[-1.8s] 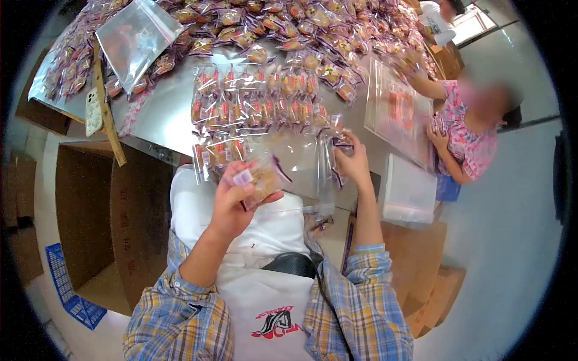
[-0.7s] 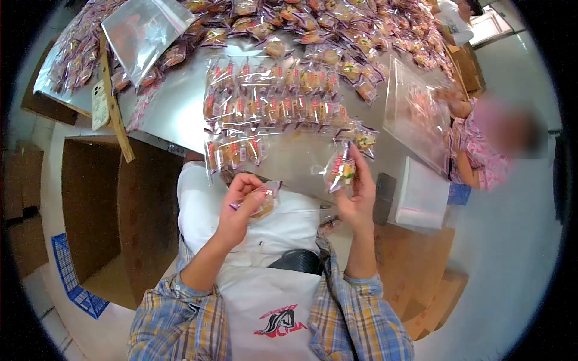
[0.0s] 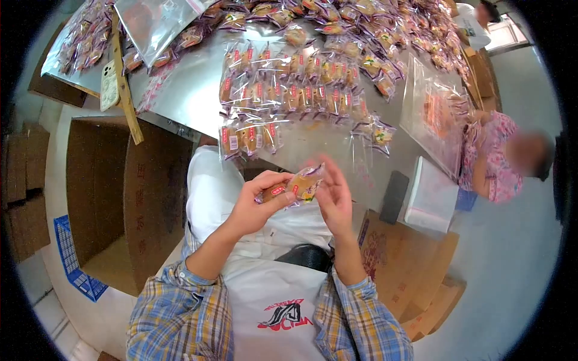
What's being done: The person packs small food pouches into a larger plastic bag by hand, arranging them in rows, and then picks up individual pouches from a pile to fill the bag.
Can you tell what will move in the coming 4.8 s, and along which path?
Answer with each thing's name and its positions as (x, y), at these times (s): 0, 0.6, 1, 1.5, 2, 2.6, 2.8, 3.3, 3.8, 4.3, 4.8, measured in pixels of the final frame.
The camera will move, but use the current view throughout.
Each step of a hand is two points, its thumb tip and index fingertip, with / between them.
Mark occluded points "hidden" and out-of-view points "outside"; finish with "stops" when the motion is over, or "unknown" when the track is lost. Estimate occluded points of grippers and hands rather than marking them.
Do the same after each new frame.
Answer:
purple-edged snack pouch: (274, 191) (260, 182) (263, 178) (275, 181) (282, 176) (308, 157) (309, 156) (309, 149) (305, 146) stops
purple-edged snack pouch: (307, 183) (312, 166) (292, 139) (287, 136) (287, 136) (285, 138) (286, 138) (286, 138) (288, 137) hidden hidden
purple-edged snack pouch: (380, 135) (380, 135) (380, 135) (380, 135) (380, 135) (380, 135) (380, 135) (380, 135) (380, 135) (378, 134) (397, 166)
left hand: (291, 197)/(293, 180) (271, 186)/(264, 151) (272, 198)/(263, 156) (287, 206)/(271, 157) (288, 196)/(280, 153) (270, 174)/(287, 143) (278, 157)/(296, 135) (283, 162)/(291, 137) (294, 159)/(305, 135) (291, 157)/(303, 136) (296, 156)/(305, 136)
right hand: (310, 195)/(325, 159) (307, 172)/(320, 154) (297, 152)/(298, 131) (298, 151)/(314, 130) (293, 177)/(291, 151) (317, 162)/(309, 136) (319, 161)/(312, 132) (303, 157)/(325, 126) (301, 168)/(314, 127) (374, 142)/(392, 118) (392, 172)/(405, 156)

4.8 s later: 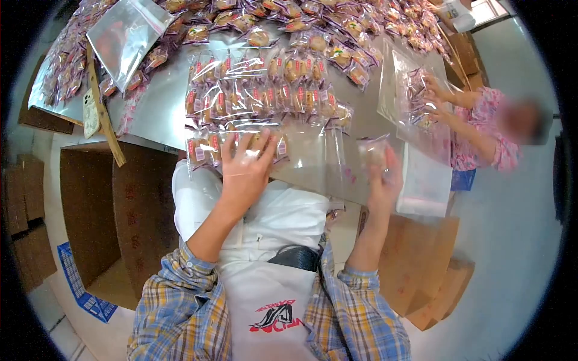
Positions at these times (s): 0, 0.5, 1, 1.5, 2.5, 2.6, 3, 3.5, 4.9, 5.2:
purple-edged snack pouch: (374, 156) (303, 175) (308, 160) (299, 150) (298, 145) (296, 144) (293, 142) (294, 140) (287, 135) (287, 135)
left hand: (267, 160)/(273, 139) (265, 163)/(274, 140) (262, 163)/(273, 139) (263, 163)/(272, 141) (267, 166)/(271, 140) (270, 166)/(271, 140) (266, 160)/(267, 146) (247, 170)/(251, 146) (281, 169)/(291, 142) (280, 169)/(288, 142)
right hand: (369, 163)/(382, 144) (301, 178)/(322, 161) (300, 164)/(314, 151) (300, 148)/(300, 135) (291, 146)/(299, 131) (289, 144)/(297, 131) (285, 142)/(300, 127) (280, 151)/(303, 130) (293, 185)/(302, 167) (358, 130)/(369, 124)

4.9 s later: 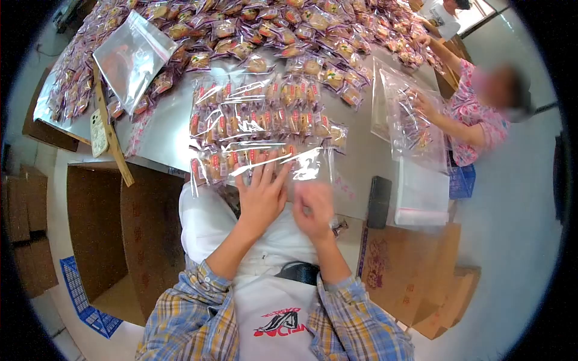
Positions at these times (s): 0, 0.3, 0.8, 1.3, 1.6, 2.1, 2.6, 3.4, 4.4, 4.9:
purple-edged snack pouch: (337, 135) (337, 135) (378, 167) (308, 185) (302, 169) (302, 185) (298, 189) (311, 184) (317, 173) (312, 167)
left hand: (282, 188)/(289, 162) (280, 188)/(287, 162) (279, 188)/(287, 161) (272, 189)/(278, 161) (272, 188)/(275, 161) (271, 188)/(273, 165) (286, 186)/(290, 167) (301, 194)/(300, 181) (313, 192)/(317, 176) (311, 189)/(316, 171)
right hand: (293, 202)/(300, 184) (351, 148)/(362, 140) (362, 167)/(391, 160) (304, 199)/(310, 177) (293, 184)/(297, 160) (291, 200)/(295, 180) (284, 199)/(291, 178) (320, 193)/(324, 171) (325, 171)/(329, 159) (326, 164)/(320, 148)

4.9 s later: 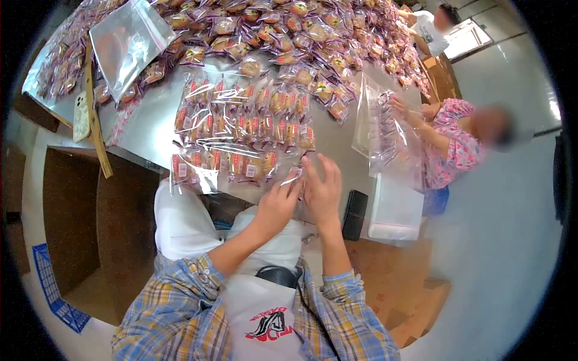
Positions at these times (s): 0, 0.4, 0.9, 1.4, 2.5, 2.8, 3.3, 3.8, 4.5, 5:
purple-edged snack pouch: (338, 110) (338, 110) (337, 110) (359, 162) (285, 182) (286, 182) (281, 186) (282, 196) (288, 189) (288, 173)
left hand: (291, 198)/(298, 181) (298, 191)/(302, 170) (269, 187)/(279, 168) (263, 184)/(271, 167) (243, 189)/(247, 168) (245, 184)/(250, 173) (254, 184)/(262, 174) (262, 182)/(269, 166) (267, 187)/(279, 172) (263, 184)/(275, 167)
right hand: (310, 176)/(306, 160) (302, 189)/(305, 176) (336, 121)/(348, 104) (339, 168)/(358, 163) (282, 199)/(280, 179) (277, 200)/(279, 184) (271, 201)/(278, 181) (273, 207)/(280, 189) (278, 205)/(294, 181) (278, 187)/(293, 167)

